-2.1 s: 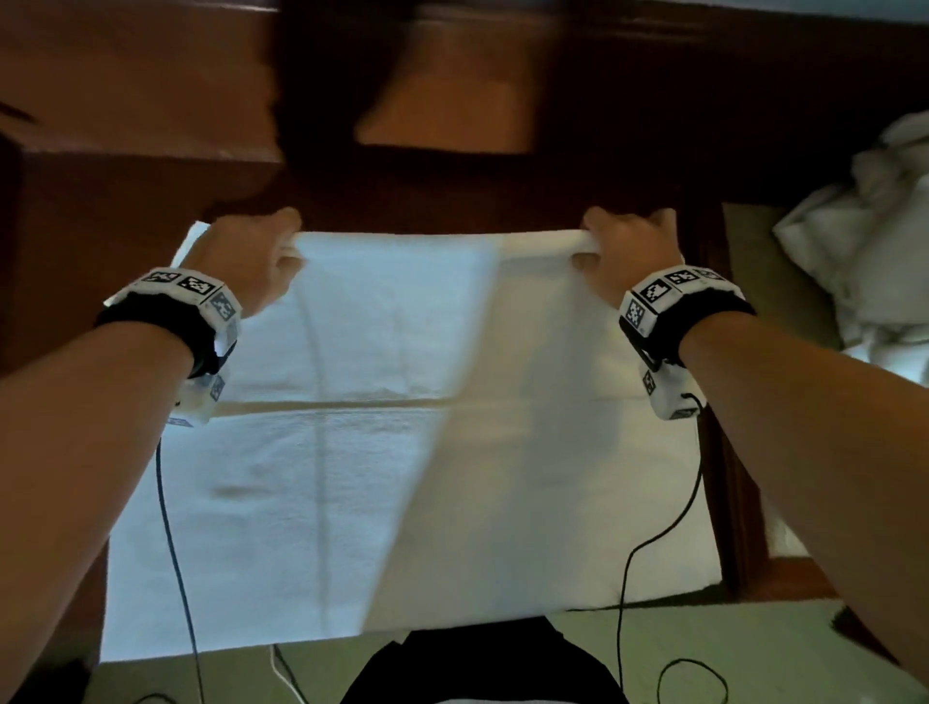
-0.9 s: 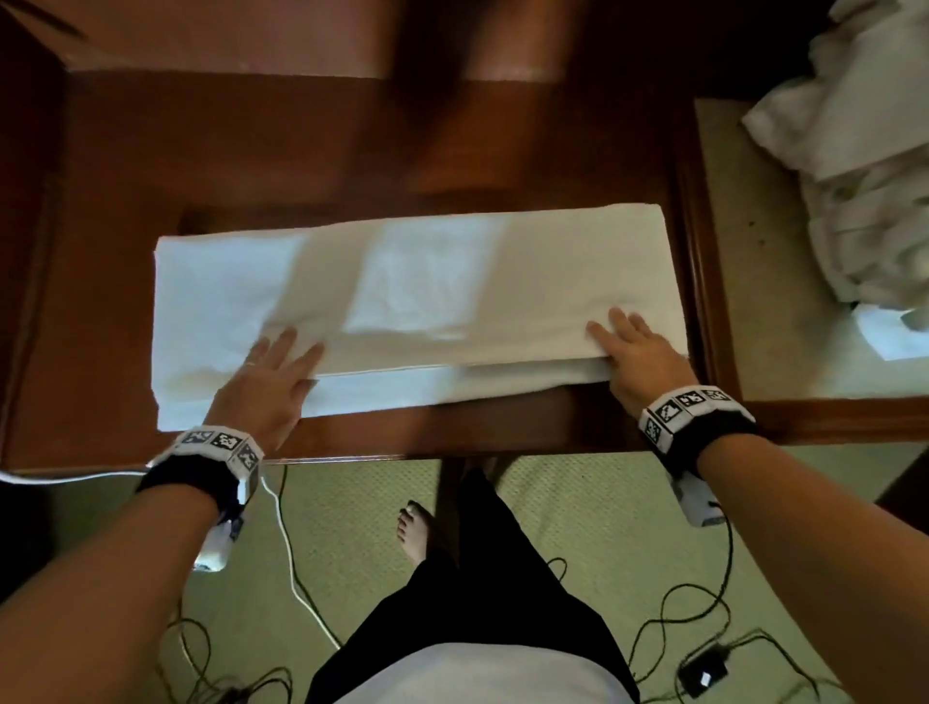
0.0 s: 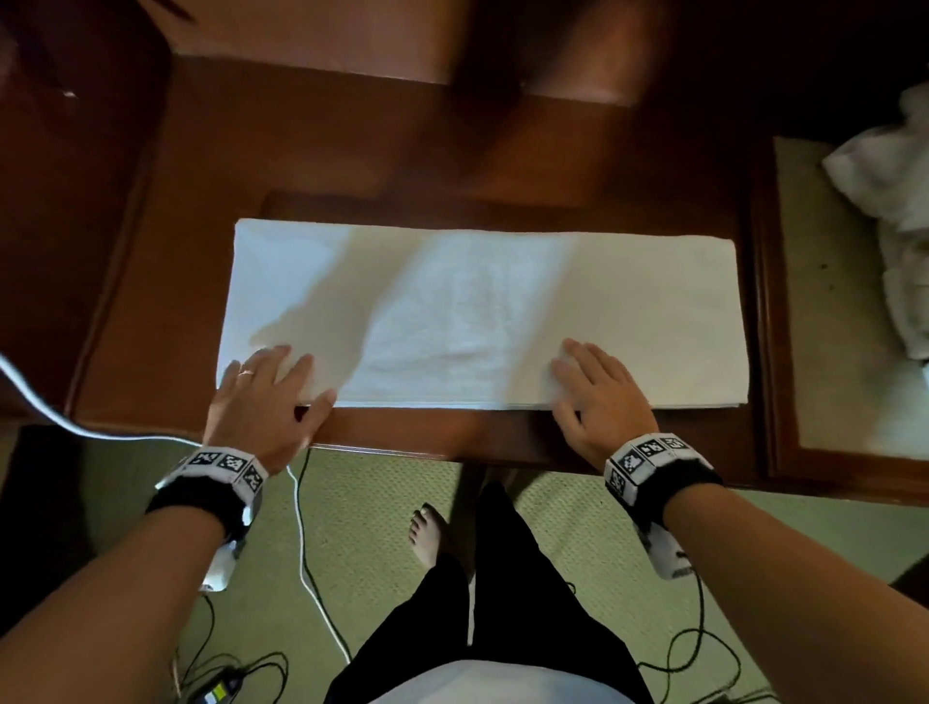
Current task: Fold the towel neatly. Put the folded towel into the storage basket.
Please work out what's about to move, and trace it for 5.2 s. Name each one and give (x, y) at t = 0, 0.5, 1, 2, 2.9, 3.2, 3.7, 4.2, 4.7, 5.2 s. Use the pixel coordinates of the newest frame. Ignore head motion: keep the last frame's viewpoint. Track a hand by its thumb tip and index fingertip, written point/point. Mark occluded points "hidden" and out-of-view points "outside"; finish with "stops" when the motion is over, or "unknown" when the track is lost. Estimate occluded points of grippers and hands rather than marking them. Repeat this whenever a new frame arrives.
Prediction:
white hotel towel with gold lettering: (483, 319) (446, 319) (446, 316) (434, 324) (647, 209) (613, 276) (620, 282) (616, 292) (622, 292) (624, 299)
left hand: (326, 392)/(308, 358) (361, 361)/(333, 305) (462, 355)/(438, 308) (458, 360)/(436, 311) (475, 279)/(466, 241) (478, 347)/(499, 309) (496, 341)/(512, 325) (494, 369)/(503, 352) (582, 369)/(581, 306) (612, 280)/(611, 224)
right hand: (560, 401)/(553, 367) (501, 392)/(497, 348) (610, 336)/(630, 291) (671, 368)/(693, 377) (638, 288)/(661, 247) (580, 422)/(577, 380) (639, 431)/(640, 395) (655, 437)/(653, 413) (628, 363)/(644, 333) (668, 313)/(686, 276)

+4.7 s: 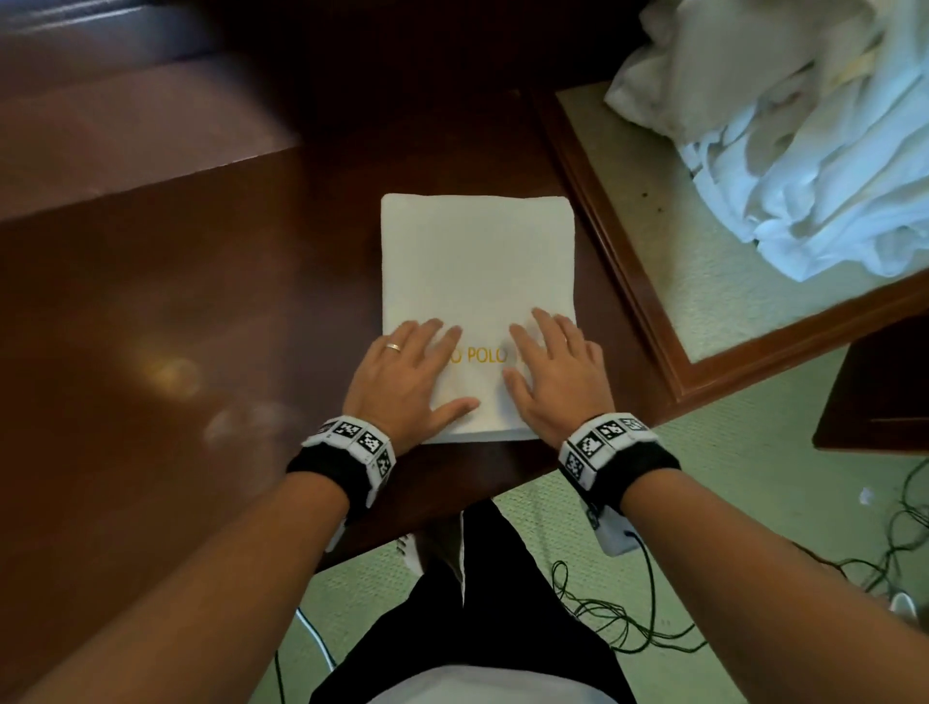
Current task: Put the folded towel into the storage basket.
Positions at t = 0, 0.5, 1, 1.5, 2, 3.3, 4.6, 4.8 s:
white hotel towel with gold lettering: (478, 308) (481, 318) (479, 322) (486, 352) (706, 274) outside outside outside
left hand: (473, 398)/(449, 336) (463, 302)/(440, 246) (436, 338)/(386, 325) (447, 384)/(409, 375) (733, 297)/(659, 266) outside outside outside
right hand: (512, 371)/(516, 333) (528, 307)/(529, 264) (553, 323)/(576, 301) (537, 389)/(558, 382) (810, 306)/(829, 300) outside outside outside

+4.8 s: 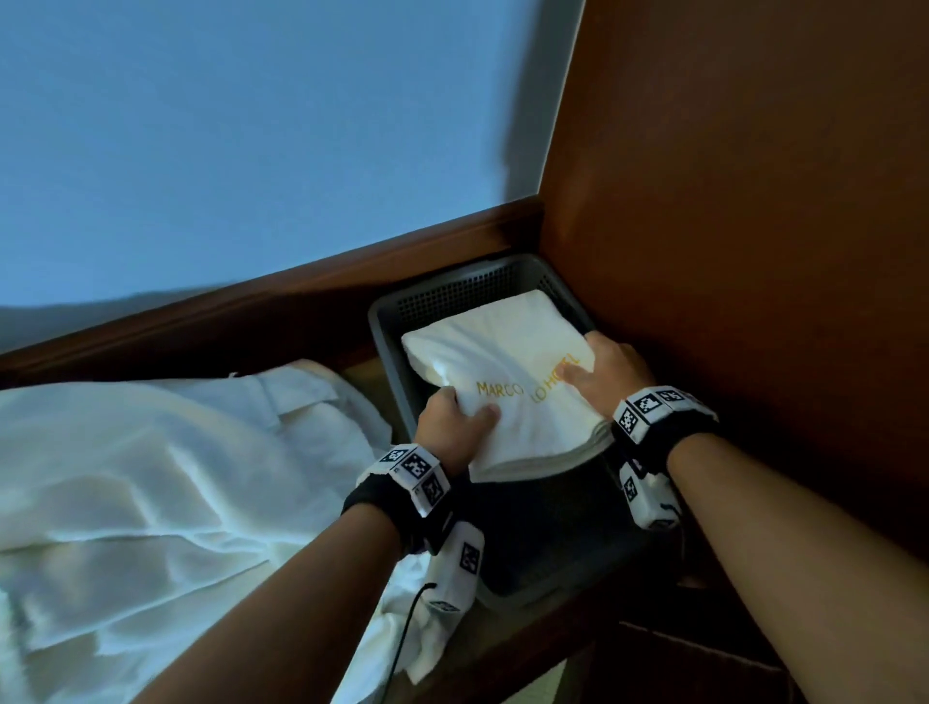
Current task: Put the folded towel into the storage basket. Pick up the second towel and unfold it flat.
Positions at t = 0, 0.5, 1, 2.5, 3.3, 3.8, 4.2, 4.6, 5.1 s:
white hotel towel with gold lettering: (508, 380) (503, 409) (473, 424) stops
left hand: (501, 405)/(479, 404) (504, 445)/(478, 461) (386, 475)/(384, 454) unknown
right hand: (559, 369)/(581, 364) (580, 429)/(585, 405) (483, 414)/(484, 424) outside unknown

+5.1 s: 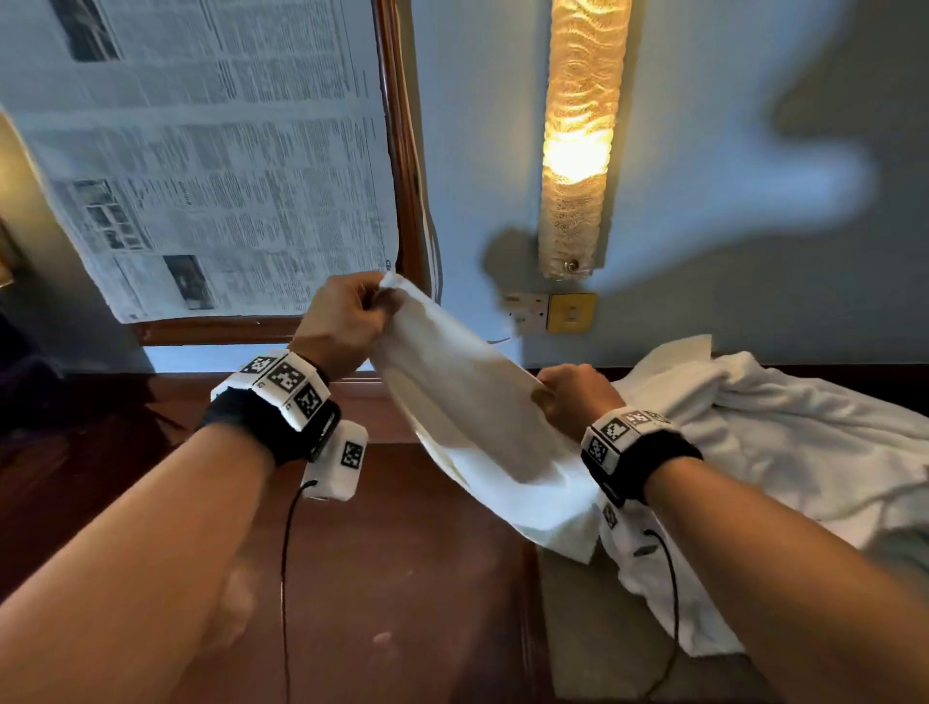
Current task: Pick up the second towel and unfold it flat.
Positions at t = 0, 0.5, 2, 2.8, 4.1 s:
white hotel towel with gold lettering: (486, 428) (463, 448) (655, 458) (384, 674) outside
left hand: (398, 295)/(406, 311) (374, 289)/(393, 303) (658, 315)/(642, 374) (341, 417)/(369, 487) outside
right hand: (538, 392)/(542, 400) (538, 318)/(531, 325) (754, 466)/(756, 478) (433, 548)/(474, 562) outside

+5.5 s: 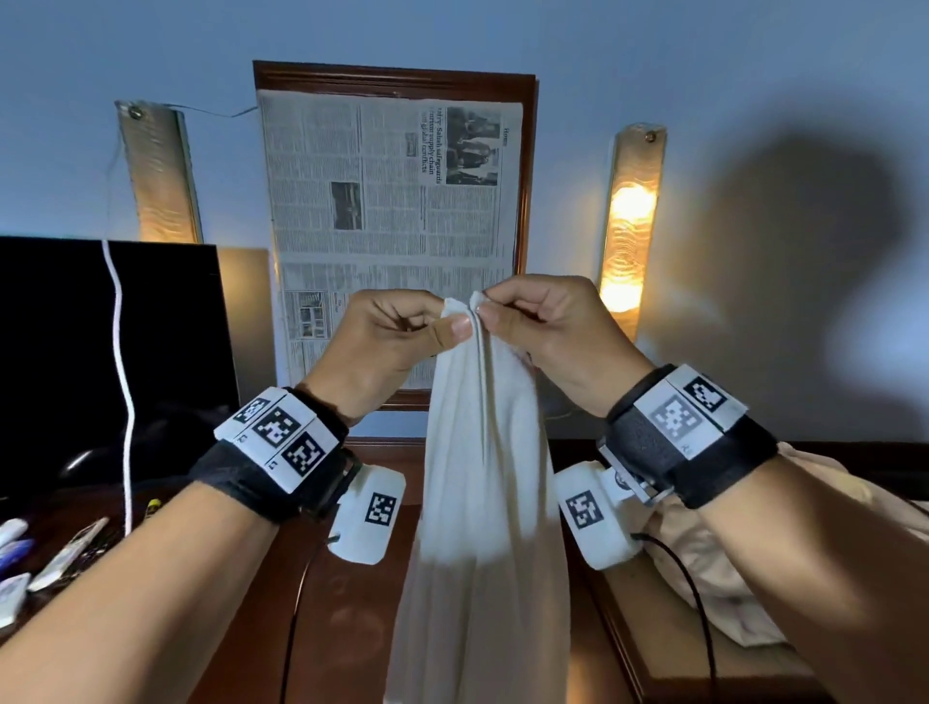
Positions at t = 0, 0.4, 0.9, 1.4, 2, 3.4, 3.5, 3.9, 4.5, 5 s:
white hotel towel with gold lettering: (483, 523) (444, 569) (470, 596) (491, 580) (433, 570) (472, 564) (464, 564) (446, 608) (475, 567) (566, 538)
left hand: (467, 326)/(475, 323) (450, 352)/(421, 378) (461, 406)/(435, 442) (459, 380)/(457, 407) (340, 349)/(351, 368) (439, 394)/(425, 415) (430, 389)/(420, 412) (454, 411)/(449, 430) (462, 437)/(460, 441) (525, 512)/(512, 529)
right hand: (481, 312)/(470, 311) (450, 378)/(442, 377) (468, 388)/(482, 394) (513, 496)/(510, 503) (572, 628)/(585, 637) (573, 663)/(581, 674) (596, 678)/(597, 688) (562, 588)/(548, 560) (498, 388)/(517, 405) (557, 348)/(569, 360)

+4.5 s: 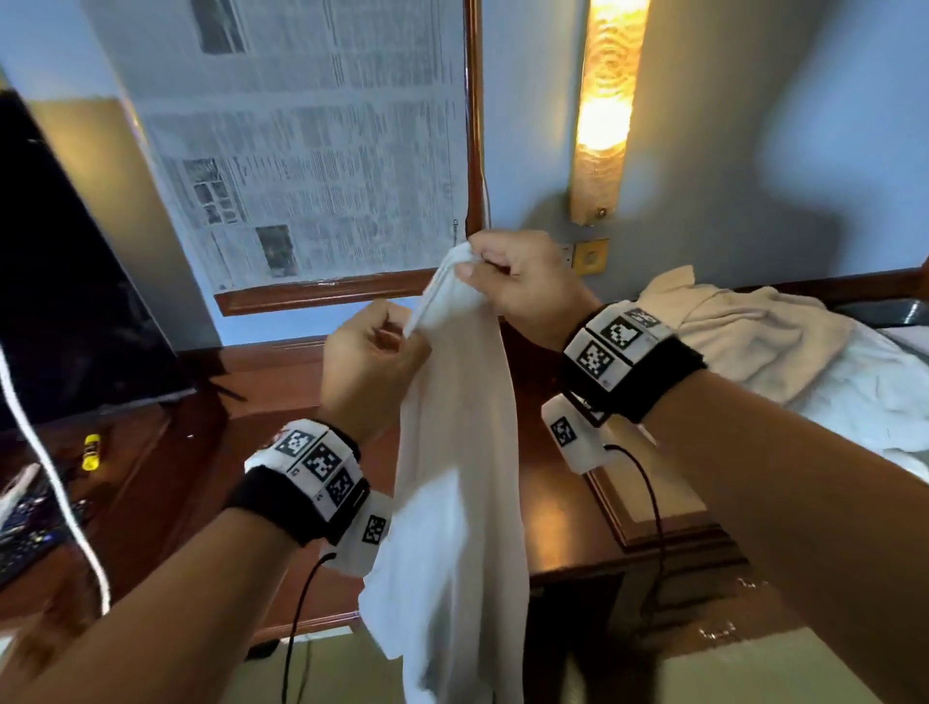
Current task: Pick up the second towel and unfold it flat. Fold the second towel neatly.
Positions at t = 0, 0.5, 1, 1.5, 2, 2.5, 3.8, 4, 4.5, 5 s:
white hotel towel with gold lettering: (457, 486) (561, 432) (572, 492) (534, 445) (528, 495) (498, 561) (419, 612) (405, 573) (407, 454) (419, 488)
left hand: (422, 333)/(421, 337) (509, 406)/(495, 424) (528, 361)/(534, 366) (477, 427)/(465, 438) (340, 517)/(339, 530) (313, 548)/(284, 551) (113, 556)/(140, 532) (126, 503)/(151, 488) (216, 367)/(232, 367) (364, 504)/(343, 486)
right hand: (463, 260)/(491, 281) (539, 193)/(558, 209) (554, 393)/(545, 388) (529, 282)/(528, 287) (572, 349)/(569, 347) (584, 431)/(589, 423) (667, 482)/(654, 475) (649, 441)/(636, 429) (561, 336)/(560, 331) (504, 479)/(515, 456)

